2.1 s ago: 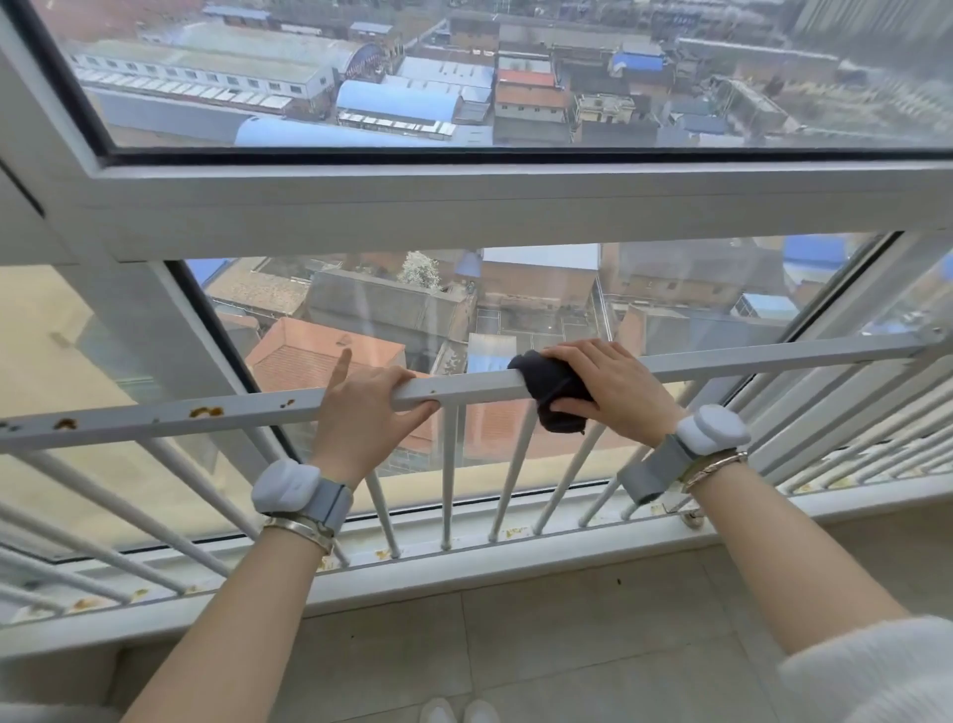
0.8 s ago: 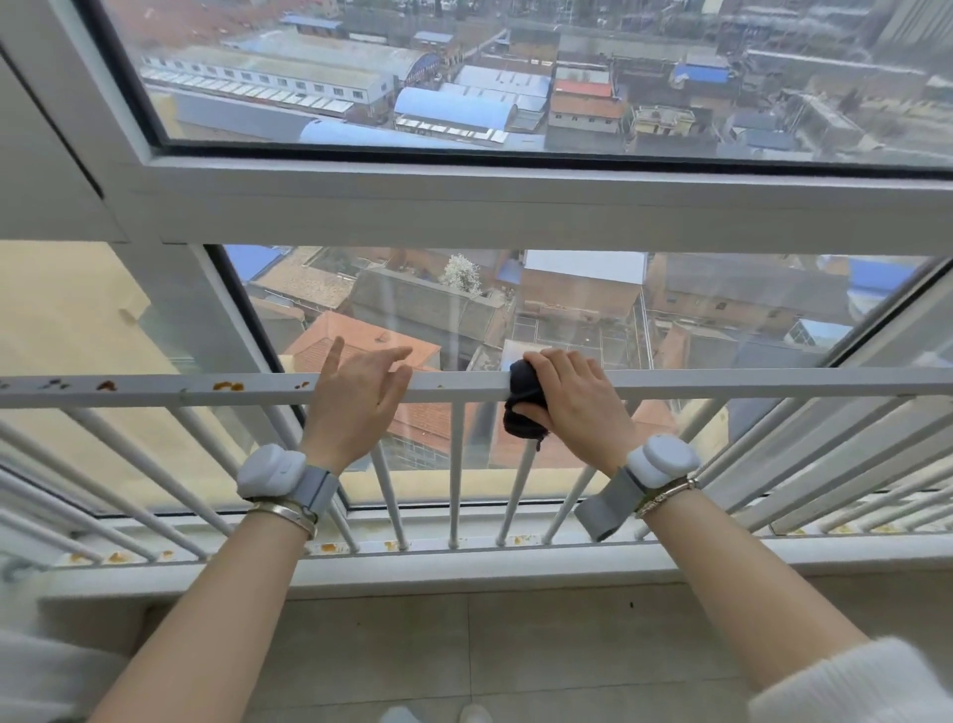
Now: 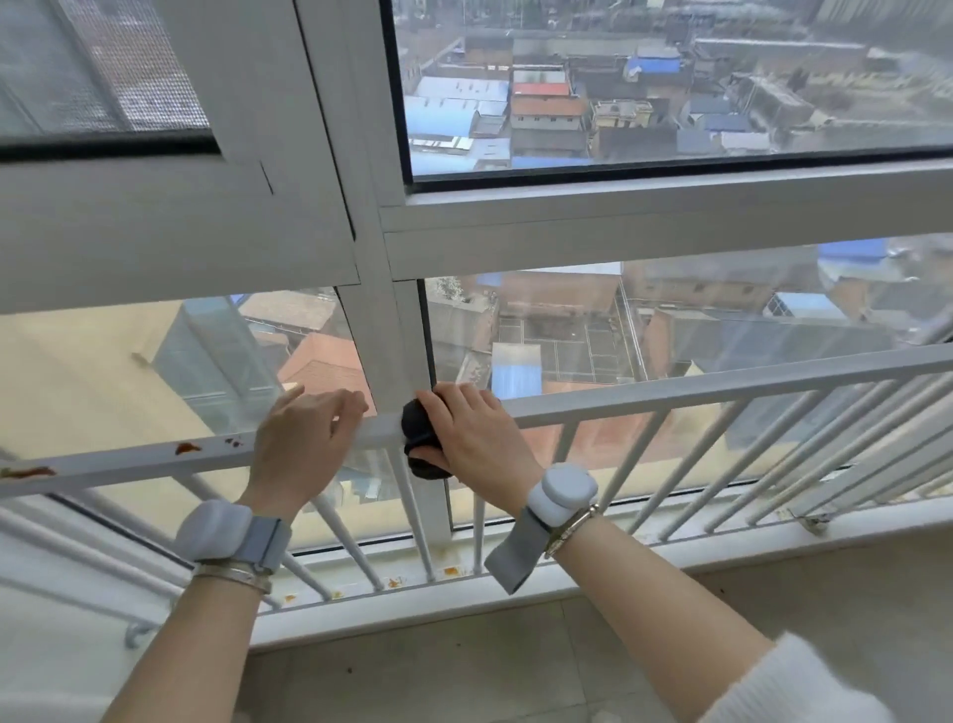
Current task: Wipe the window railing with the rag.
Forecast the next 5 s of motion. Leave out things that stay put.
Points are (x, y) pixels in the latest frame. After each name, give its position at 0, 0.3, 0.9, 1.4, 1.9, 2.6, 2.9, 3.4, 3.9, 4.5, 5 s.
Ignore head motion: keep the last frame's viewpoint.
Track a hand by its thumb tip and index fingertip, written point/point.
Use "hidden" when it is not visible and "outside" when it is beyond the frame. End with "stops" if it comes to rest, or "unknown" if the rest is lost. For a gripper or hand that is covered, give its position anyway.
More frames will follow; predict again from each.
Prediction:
black rag: (424, 437) (465, 432) (507, 432) (282, 459) (142, 476) (50, 489) outside outside outside outside outside
left hand: (354, 393)/(357, 419) (346, 400)/(346, 431) (340, 400)/(347, 426) (141, 439)/(169, 438) (29, 447)/(66, 471) outside outside outside outside outside outside
right hand: (413, 442)/(432, 404) (454, 433)/(470, 393) (497, 398)/(506, 395) (269, 425)/(299, 428) (130, 495)/(145, 430) (40, 499)/(70, 445) outside outside outside outside outside

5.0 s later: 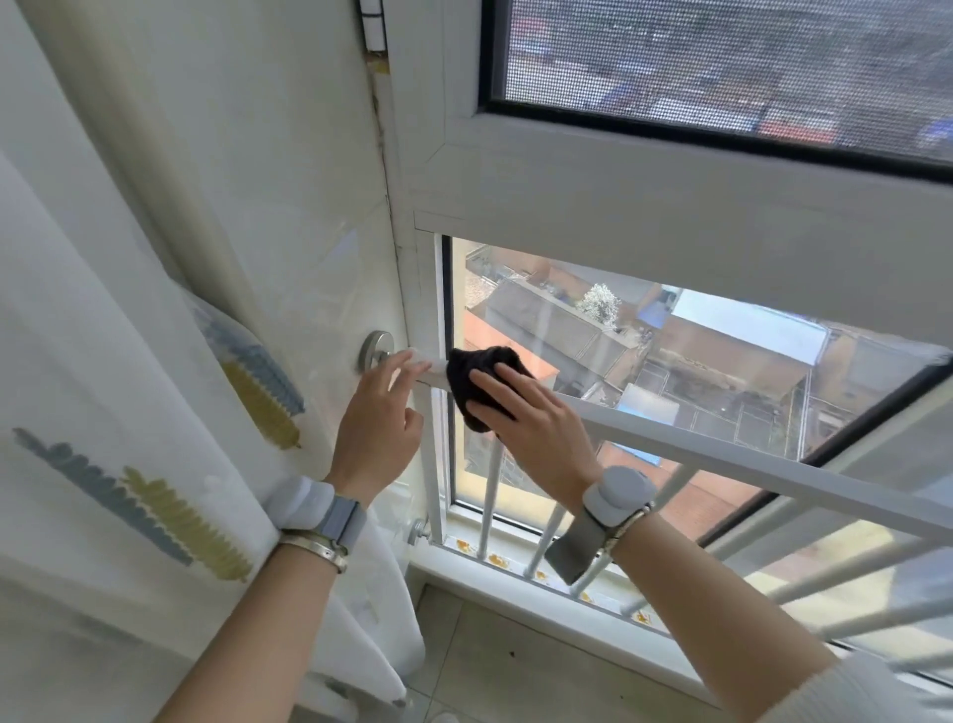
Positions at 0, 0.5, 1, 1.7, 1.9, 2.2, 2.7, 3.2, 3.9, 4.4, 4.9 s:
black rag: (484, 382) (439, 376) (541, 408) (644, 563) (644, 623) (604, 655) (509, 592) (464, 529) (455, 487) (433, 429) (433, 439)
left hand: (405, 405)/(426, 358) (408, 413)/(415, 349) (473, 409)/(494, 372) (630, 582)/(620, 513) (638, 639)/(627, 586) (594, 653)/(583, 621) (489, 589)/(490, 566) (445, 523)/(452, 502) (440, 494)/(423, 456) (423, 467)/(421, 442) (417, 484)/(409, 457)
right hand: (505, 415)/(476, 403) (449, 412)/(435, 370) (553, 422)/(546, 391) (656, 568)/(642, 534) (639, 630)/(647, 590) (609, 658)/(595, 610) (511, 598)/(512, 564) (467, 537)/(471, 524) (460, 490)/(458, 481) (436, 442)/(426, 429) (434, 455)/(426, 445)

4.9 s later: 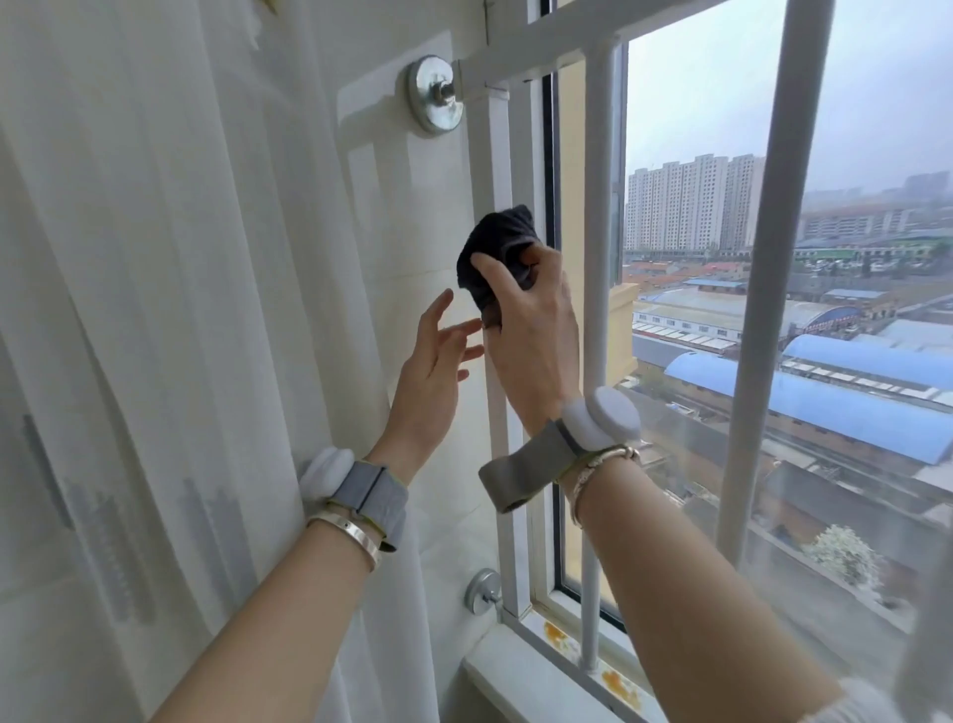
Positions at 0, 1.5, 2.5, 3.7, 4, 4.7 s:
black rag: (496, 256) (524, 586) (542, 620) (610, 673) (591, 631) (612, 677)
left hand: (457, 324)/(455, 288) (496, 522)/(500, 493) (529, 565)/(509, 529) (523, 652)/(542, 609) (509, 678)/(548, 628) (521, 680)/(551, 628)
right hand: (498, 306)/(482, 259) (540, 643)/(514, 600) (544, 691)/(540, 681) outside/(628, 678) (600, 666)/(584, 632) outside/(615, 720)

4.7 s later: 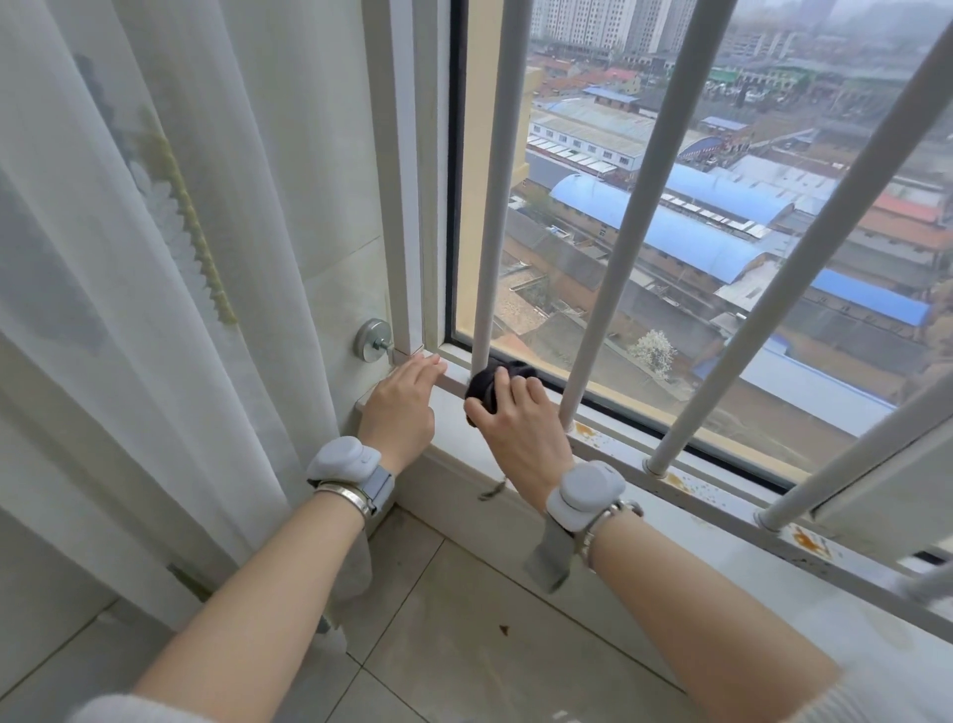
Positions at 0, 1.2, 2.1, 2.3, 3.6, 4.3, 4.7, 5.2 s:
black rag: (497, 388) (569, 393) (601, 465) (570, 448) (651, 466) (654, 468) (660, 474) (666, 489)
left hand: (414, 401)/(443, 359) (481, 433)/(518, 382) (482, 433)/(520, 381) (483, 434)/(521, 381) (605, 360)/(596, 347) (600, 362)/(588, 358) stops
right hand: (513, 425)/(498, 417) (564, 419)/(565, 381) (649, 496)/(623, 494) (622, 496)/(601, 472) (663, 509)/(644, 462) (664, 516)/(649, 483) (630, 518)/(661, 495) (703, 514)/(679, 506)

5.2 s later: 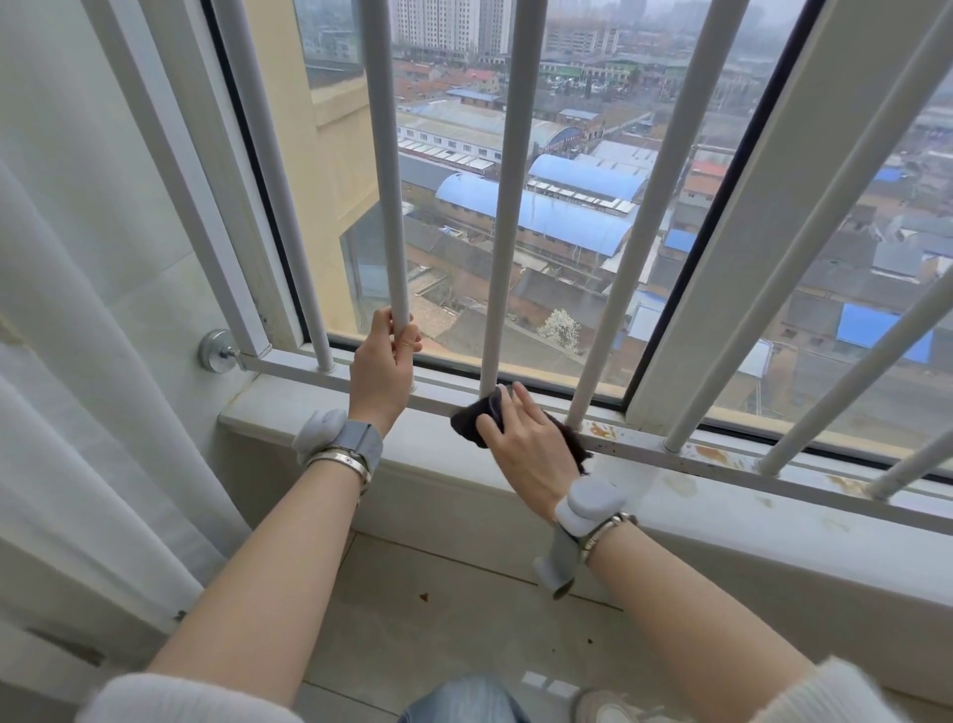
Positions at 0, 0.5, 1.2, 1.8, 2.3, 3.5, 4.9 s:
black rag: (494, 419) (579, 458) (602, 426) (615, 429) (626, 449) (565, 431) (680, 458)
left hand: (410, 322)/(408, 324) (413, 336)/(411, 322) (496, 337)/(507, 326) (494, 338)/(504, 340) (494, 336)/(505, 338) (500, 328)/(499, 327) (609, 358)/(591, 345)
right hand: (525, 432)/(506, 429) (621, 463)/(608, 471) (595, 457)/(619, 383) (652, 461)/(630, 415) (658, 488)/(626, 442) (582, 465)/(565, 413) (711, 477)/(710, 418)

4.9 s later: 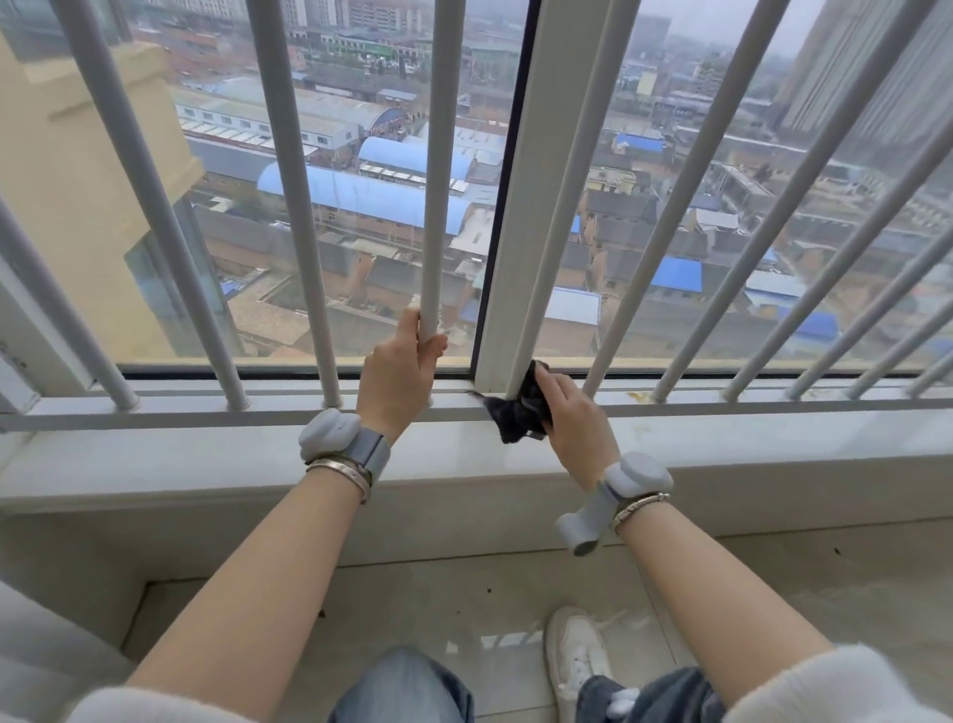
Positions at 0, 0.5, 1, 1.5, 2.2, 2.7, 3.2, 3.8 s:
black rag: (520, 407) (544, 409) (568, 417) (532, 415) (593, 404) (609, 395) (617, 397) (740, 356)
left hand: (439, 332)/(422, 323) (443, 331)/(426, 323) (443, 330)/(427, 322) (439, 331)/(426, 322) (515, 381)/(502, 341) (544, 317)/(520, 295) (541, 317)/(522, 299) (548, 317)/(527, 304)
right hand: (546, 417)/(536, 368) (556, 428)/(539, 382) (592, 437)/(558, 412) (555, 437)/(526, 418) (599, 425)/(596, 380) (630, 407)/(600, 396) (643, 399)/(616, 388) (727, 362)/(758, 328)

